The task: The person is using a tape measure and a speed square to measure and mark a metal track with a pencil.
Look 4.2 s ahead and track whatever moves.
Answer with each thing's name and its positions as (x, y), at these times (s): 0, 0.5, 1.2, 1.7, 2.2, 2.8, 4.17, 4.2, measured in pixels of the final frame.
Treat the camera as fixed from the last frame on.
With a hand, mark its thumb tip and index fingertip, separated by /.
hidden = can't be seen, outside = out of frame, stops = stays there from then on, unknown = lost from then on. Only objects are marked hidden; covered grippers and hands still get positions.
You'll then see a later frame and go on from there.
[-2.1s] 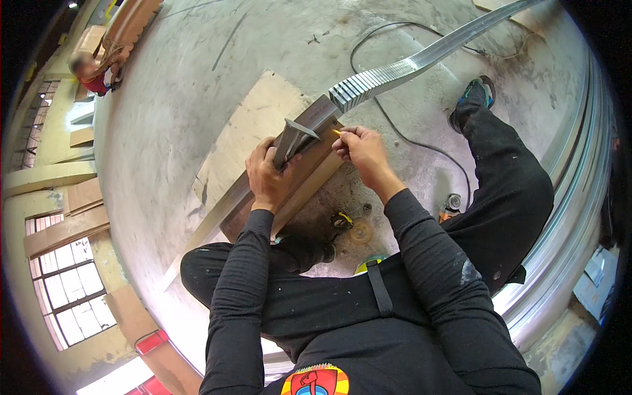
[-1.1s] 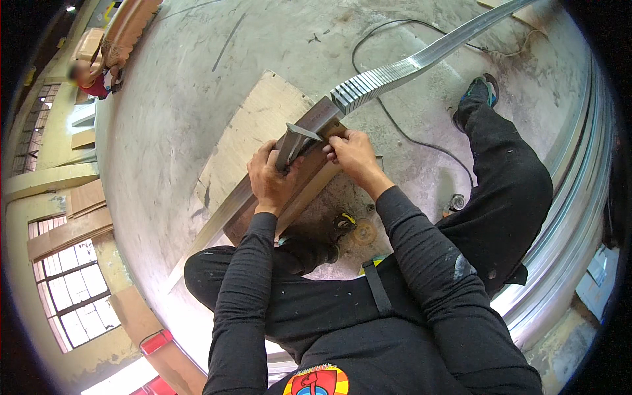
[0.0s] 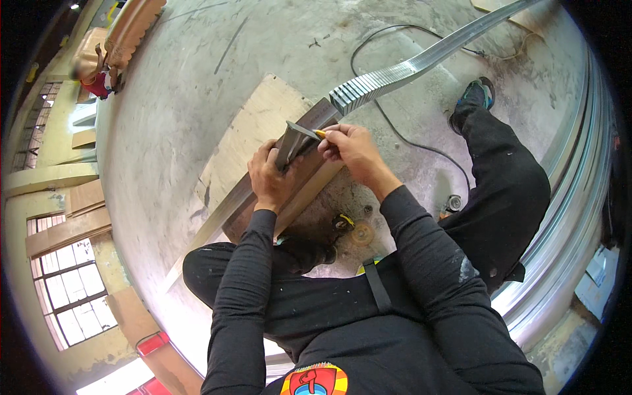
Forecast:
short yellow pencil: (321, 133) (340, 136) (334, 139) (327, 135) (342, 131) (337, 135) (343, 131) (343, 133)
right hand: (329, 131)/(323, 135) (342, 136)/(338, 138) (339, 139)/(335, 142) (331, 133)/(324, 138) (347, 132)/(340, 133) (342, 138)/(336, 140) (345, 129)/(340, 132) (346, 131)/(341, 133)

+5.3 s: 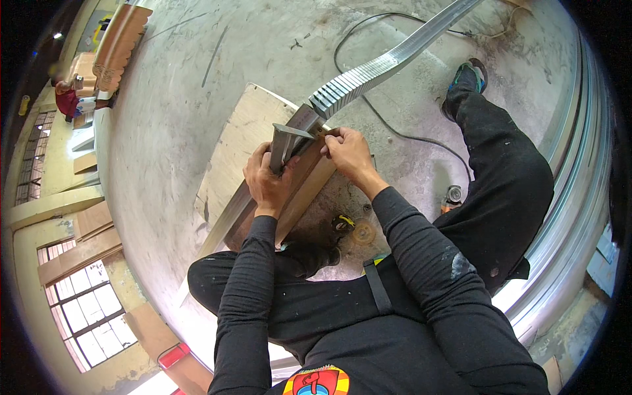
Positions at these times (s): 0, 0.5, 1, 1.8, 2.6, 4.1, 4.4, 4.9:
short yellow pencil: (324, 137) (322, 136) (327, 130) (325, 136) (319, 128) (325, 132) (329, 127) (336, 120)
right hand: (328, 137)/(325, 142) (325, 135)/(322, 142) (331, 129)/(326, 132) (329, 135)/(325, 137) (327, 126)/(320, 128) (330, 131)/(326, 134) (328, 130)/(324, 137) (340, 119)/(333, 119)

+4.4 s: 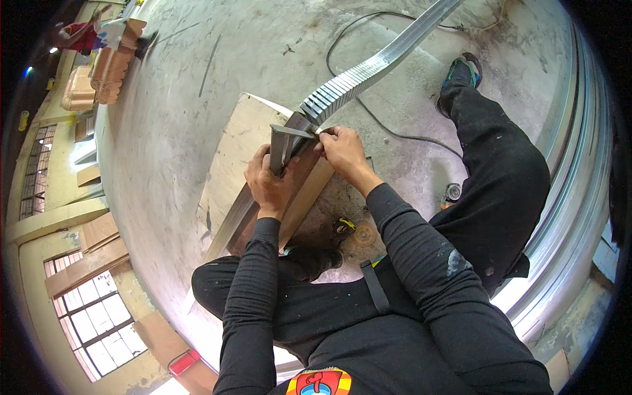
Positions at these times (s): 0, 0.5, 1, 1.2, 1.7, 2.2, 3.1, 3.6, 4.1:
short yellow pencil: (323, 133) (329, 125) (325, 132) (324, 132) (323, 133) (320, 134) (322, 134) (331, 120) (345, 102)
right hand: (322, 135)/(319, 142) (333, 124)/(327, 124) (331, 133)/(325, 135) (329, 133)/(323, 136) (328, 134)/(324, 137) (325, 134)/(321, 140) (327, 133)/(323, 138) (323, 132)/(320, 138) (355, 98)/(347, 98)

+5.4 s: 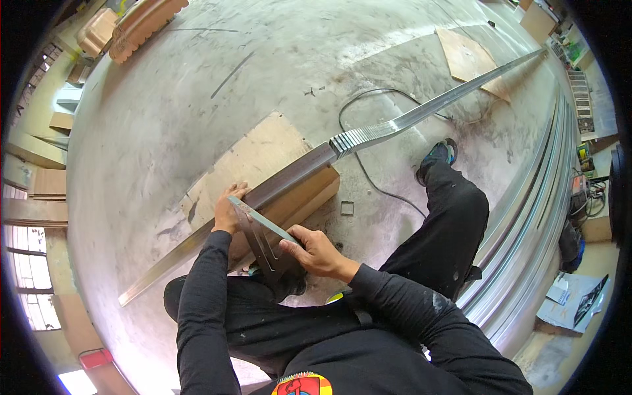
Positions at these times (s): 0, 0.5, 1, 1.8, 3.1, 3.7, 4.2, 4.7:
grey metal speed square: (263, 240) (270, 226) (283, 213) (364, 227) stops
long notched metal track: (346, 142) (348, 146) (349, 148) (351, 149) (344, 167) (350, 168) (351, 161) (343, 160)
left hand: (249, 215)/(246, 188) (254, 215)/(246, 200) (250, 223)/(248, 202) (246, 231)/(244, 209) (251, 230)/(245, 200) (256, 234)/(252, 202) (260, 229)/(246, 206) (255, 233)/(238, 209)
right hand: (281, 243)/(286, 241) (290, 230)/(294, 231) (306, 206)/(304, 216) (384, 137)/(383, 151) (427, 133)/(397, 112) (440, 152)/(413, 129) (422, 134)/(414, 143) (412, 131)/(402, 142)

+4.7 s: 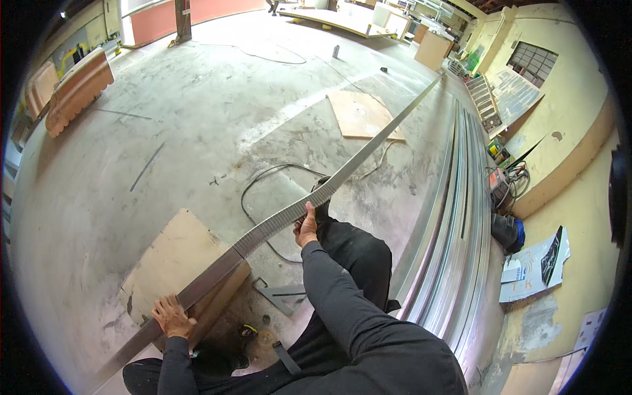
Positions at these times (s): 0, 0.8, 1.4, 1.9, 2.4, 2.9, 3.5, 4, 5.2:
grey metal speed square: (282, 297) (282, 297) (287, 292) (275, 301) (209, 293) (212, 284) (209, 276) (208, 275) (209, 302)
left hand: (191, 318)/(170, 298) (202, 304)/(189, 291) (198, 314)/(183, 299) (197, 318)/(181, 303) (199, 314)/(182, 300) (195, 315)/(180, 301) (198, 316)/(182, 281) (197, 316)/(188, 287) (190, 319)/(181, 295)
right hand: (309, 201)/(302, 213) (293, 268)/(297, 272) (287, 304)/(293, 284) (277, 309)/(283, 290) (232, 276)/(243, 289) (233, 282)/(236, 293) (213, 282)/(216, 298) (235, 240)/(243, 240) (259, 265)/(259, 263)

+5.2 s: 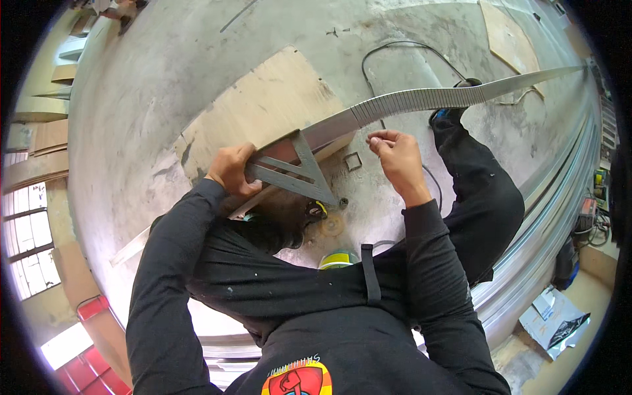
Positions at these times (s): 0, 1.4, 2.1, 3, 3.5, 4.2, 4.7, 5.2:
short yellow pencil: (369, 140) (322, 149) (314, 138) hidden hidden (327, 146) (327, 147) hidden
left hand: (257, 180)/(256, 148) (257, 177)/(263, 140) (259, 177)/(264, 141) (258, 180)/(263, 143) (262, 178)/(268, 140) stops
right hand: (372, 141)/(370, 139) (326, 156)/(327, 149) (319, 147)/(319, 141) (347, 115)/(343, 103) (352, 112)/(353, 99) (331, 154)/(331, 144) (329, 154)/(330, 144) (325, 155)/(326, 147)

